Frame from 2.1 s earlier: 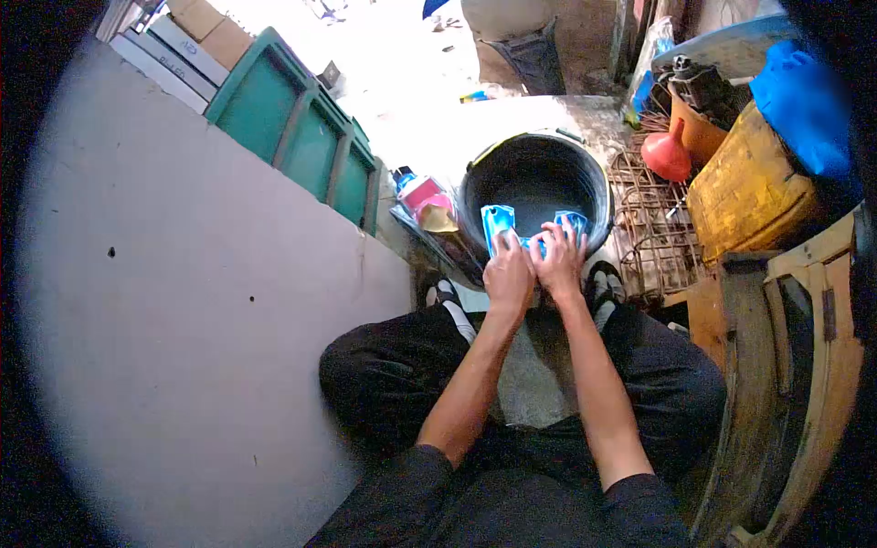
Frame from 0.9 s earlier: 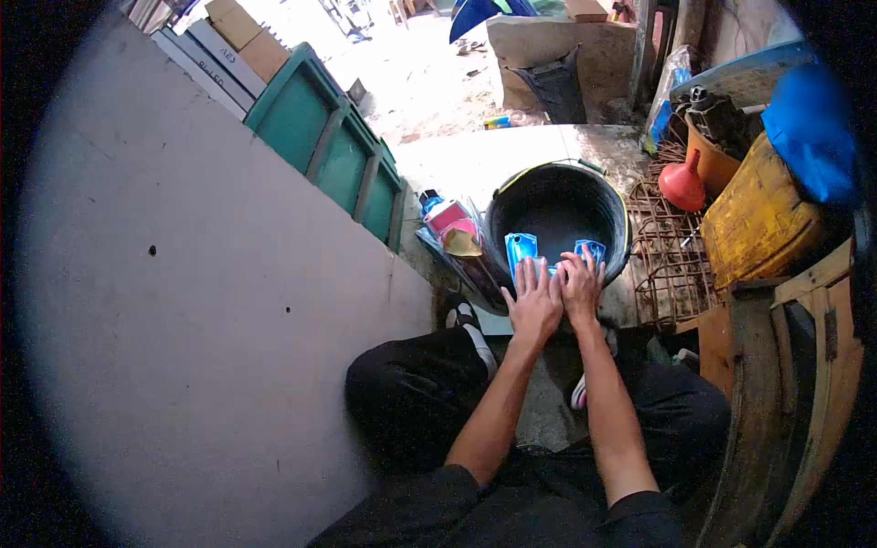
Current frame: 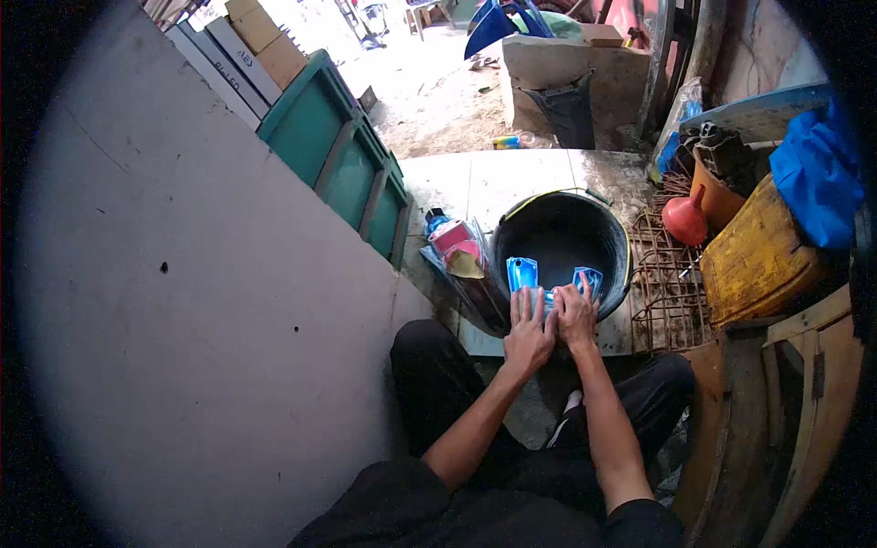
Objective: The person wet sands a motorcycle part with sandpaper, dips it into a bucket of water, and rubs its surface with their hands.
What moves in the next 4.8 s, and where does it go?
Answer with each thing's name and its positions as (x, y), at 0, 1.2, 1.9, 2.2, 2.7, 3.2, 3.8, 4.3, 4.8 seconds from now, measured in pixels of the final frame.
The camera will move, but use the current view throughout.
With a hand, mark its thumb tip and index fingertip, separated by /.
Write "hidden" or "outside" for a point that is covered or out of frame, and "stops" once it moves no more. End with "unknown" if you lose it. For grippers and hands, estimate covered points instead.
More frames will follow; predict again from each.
left hand: (551, 310)/(538, 287) (544, 293)/(534, 269) (538, 279)/(525, 257) (543, 303)/(530, 279) (537, 275)/(525, 255) (535, 277)/(524, 256) (539, 295)/(528, 273) (540, 305)/(527, 282) (538, 305)/(529, 287)

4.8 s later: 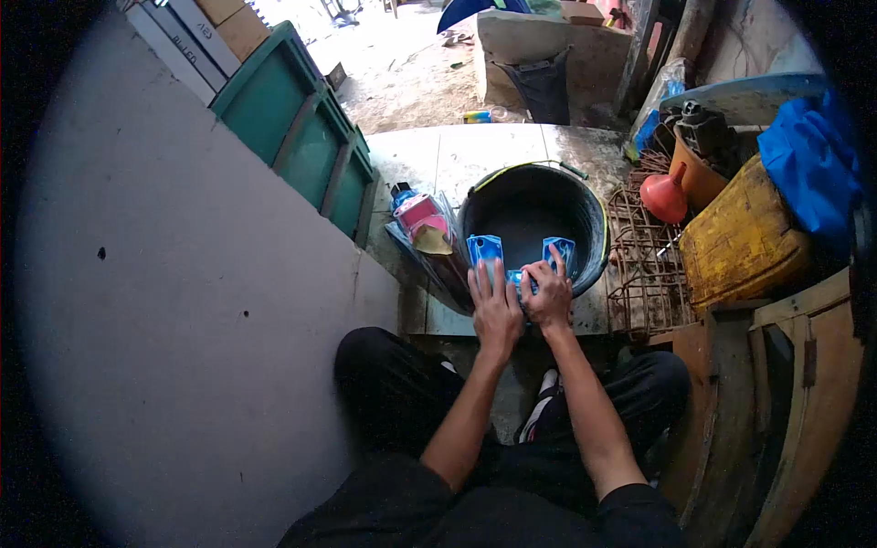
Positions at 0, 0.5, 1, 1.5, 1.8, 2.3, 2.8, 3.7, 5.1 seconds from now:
left hand: (509, 282)/(499, 262) (515, 277)/(499, 254) (506, 260)/(490, 238) (513, 260)/(501, 239) (519, 294)/(505, 268) (516, 276)/(503, 254) (525, 286)/(515, 262) (522, 292)/(506, 269) (529, 274)/(504, 249)

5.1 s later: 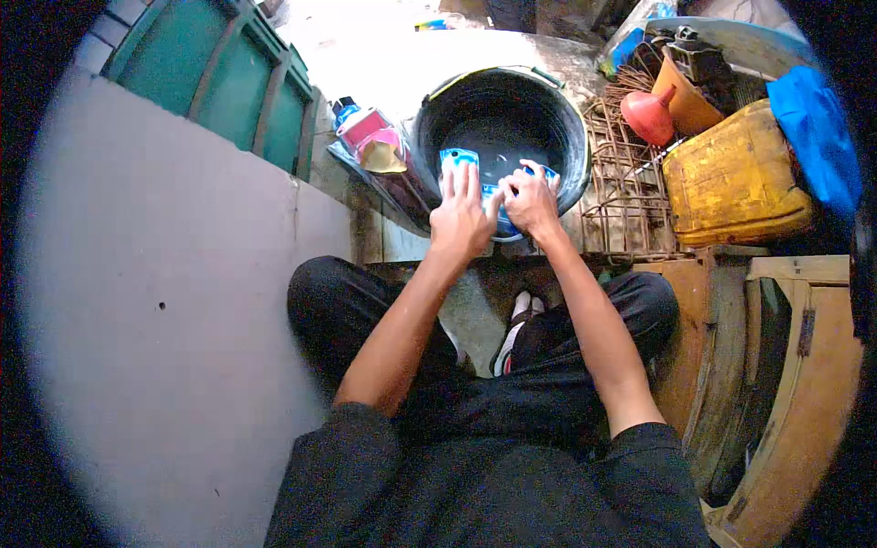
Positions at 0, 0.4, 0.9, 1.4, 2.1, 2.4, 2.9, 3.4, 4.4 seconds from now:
left hand: (502, 192)/(469, 164) (491, 171)/(459, 152) (499, 174)/(468, 150) (501, 172)/(471, 144) (507, 195)/(473, 165) (500, 169)/(467, 143) (501, 173)/(466, 150) (510, 196)/(472, 165) (490, 194)/(448, 169)

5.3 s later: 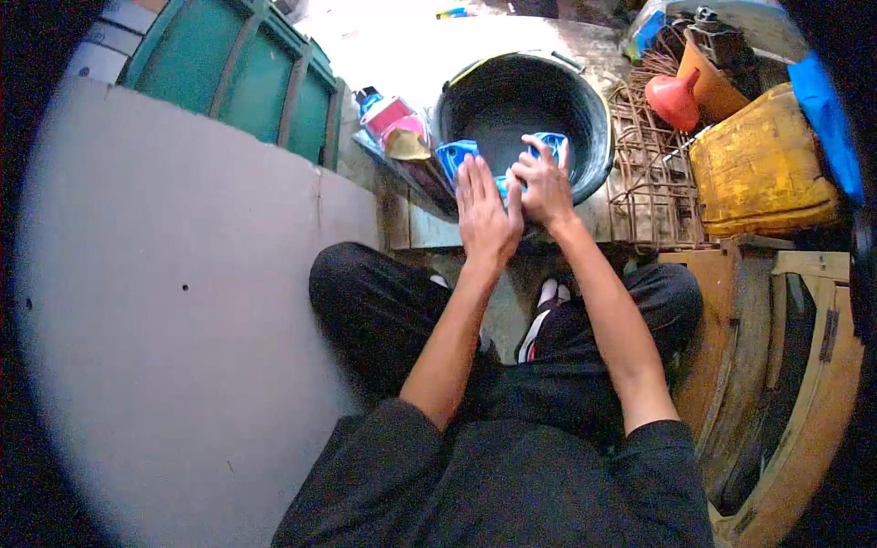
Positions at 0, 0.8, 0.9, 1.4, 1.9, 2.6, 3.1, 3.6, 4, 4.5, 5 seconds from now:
left hand: (513, 178)/(473, 153) (496, 144)/(457, 127) (506, 170)/(466, 148) (509, 180)/(470, 156) (512, 199)/(468, 177) (499, 160)/(458, 141) (499, 161)/(461, 142) (495, 167)/(456, 146) (507, 176)/(464, 155) (506, 163)/(461, 146) (501, 155)/(452, 143)

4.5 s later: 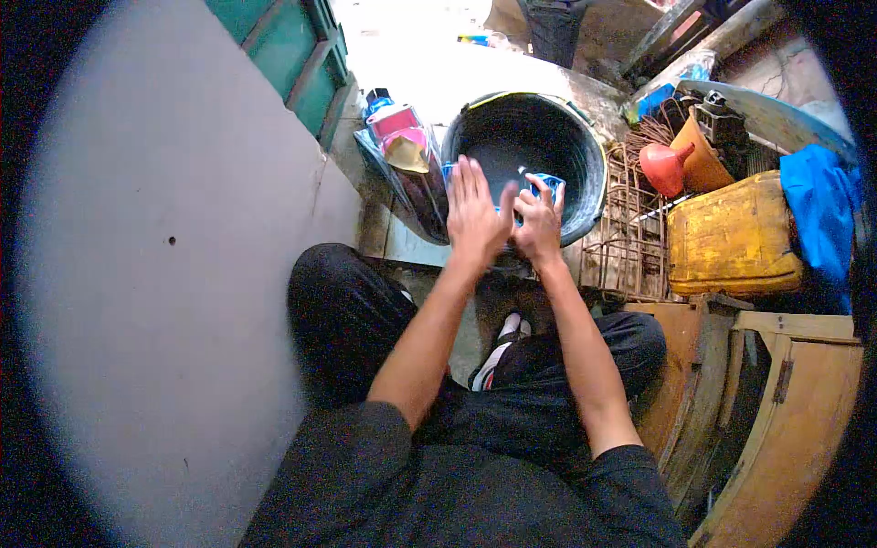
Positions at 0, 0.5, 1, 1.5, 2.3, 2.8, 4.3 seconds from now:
left hand: (513, 195)/(471, 169) (509, 186)/(464, 164) (508, 173)/(467, 149) (511, 175)/(471, 152) (512, 221)/(478, 190) (506, 208)/(476, 181) (500, 169)/(473, 144)

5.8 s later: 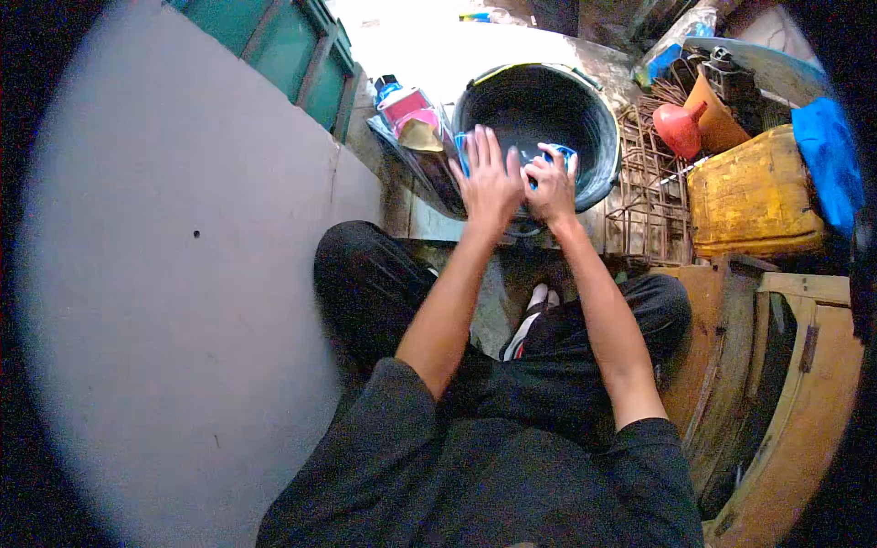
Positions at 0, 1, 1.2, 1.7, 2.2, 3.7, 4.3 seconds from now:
left hand: (514, 163)/(486, 140) (519, 172)/(494, 147) (520, 189)/(495, 166) (515, 171)/(490, 147) (505, 160)/(477, 138) (507, 154)/(481, 131) (514, 153)/(482, 132)

